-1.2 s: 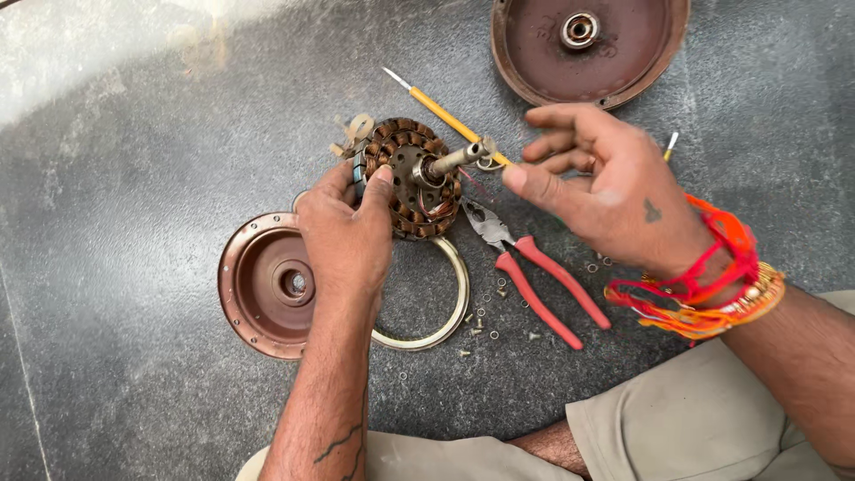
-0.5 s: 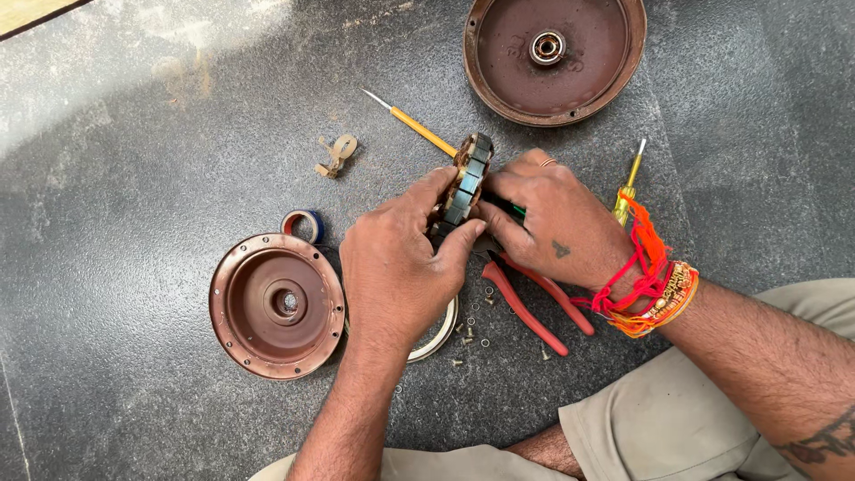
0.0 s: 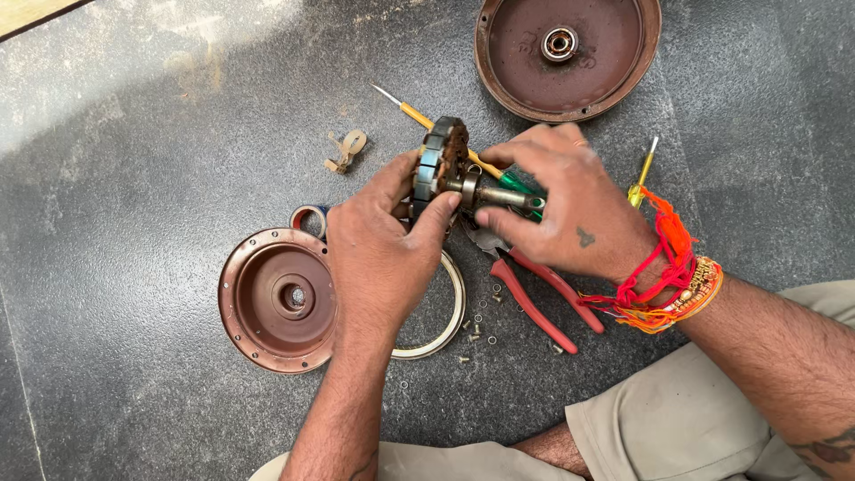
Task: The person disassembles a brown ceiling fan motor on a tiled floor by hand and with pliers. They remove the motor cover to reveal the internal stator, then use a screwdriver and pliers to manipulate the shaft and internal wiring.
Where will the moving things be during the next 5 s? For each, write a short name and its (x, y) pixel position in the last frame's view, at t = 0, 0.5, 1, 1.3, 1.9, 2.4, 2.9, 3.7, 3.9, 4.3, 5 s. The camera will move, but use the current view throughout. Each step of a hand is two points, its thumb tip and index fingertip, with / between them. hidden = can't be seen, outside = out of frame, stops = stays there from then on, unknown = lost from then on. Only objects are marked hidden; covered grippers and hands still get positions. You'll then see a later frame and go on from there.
copper-wound fan stator with shaft: (441, 175) (427, 189) (454, 184) (459, 184) (459, 183) (457, 182) (468, 180) (447, 209) (453, 207) (456, 203) (460, 197)
left hand: (451, 200)/(422, 156) (421, 190)/(397, 164) (476, 213)/(440, 167) (488, 212)/(449, 167) (484, 212)/(444, 172) (447, 168)/(436, 171) (362, 146)/(386, 153) (382, 175)/(404, 176) (379, 178)/(410, 180) (381, 178)/(417, 199) (388, 179)/(421, 182)
right hand: (485, 221)/(490, 164) (479, 238)/(473, 149) (484, 222)/(491, 185) (490, 206)/(487, 167) (481, 227)/(503, 180) (505, 196)/(528, 188) (512, 204)/(504, 224) (505, 188)/(491, 170) (514, 178)/(500, 157) (512, 176)/(499, 155) (514, 159)/(496, 149)

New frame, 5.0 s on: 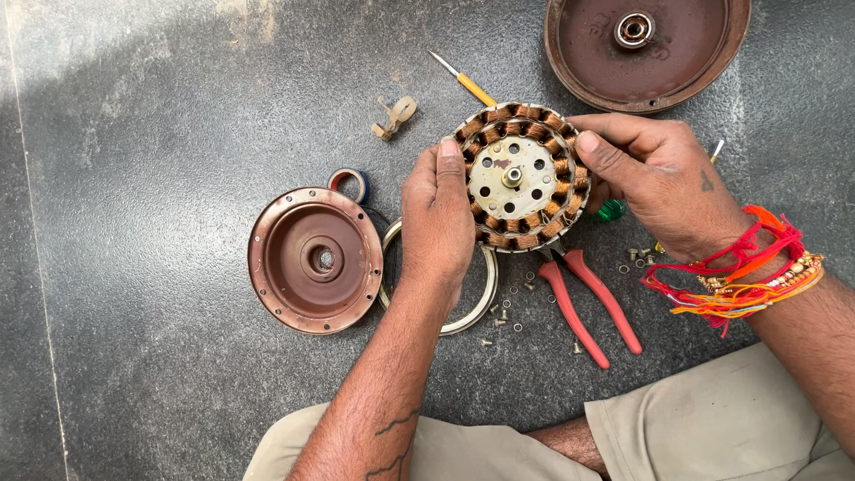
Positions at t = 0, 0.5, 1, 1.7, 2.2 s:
copper-wound fan stator with shaft: (516, 176) (523, 172) (542, 181) (539, 181) (510, 172)
left hand: (446, 147)/(474, 156) (506, 180)/(472, 147) (541, 194)/(522, 171) (509, 177)/(520, 164) (448, 127)/(482, 136)
right hand: (584, 142)/(560, 131) (574, 153)/(552, 121) (566, 179)/(555, 120) (570, 179)/(556, 117) (584, 176)/(552, 100)

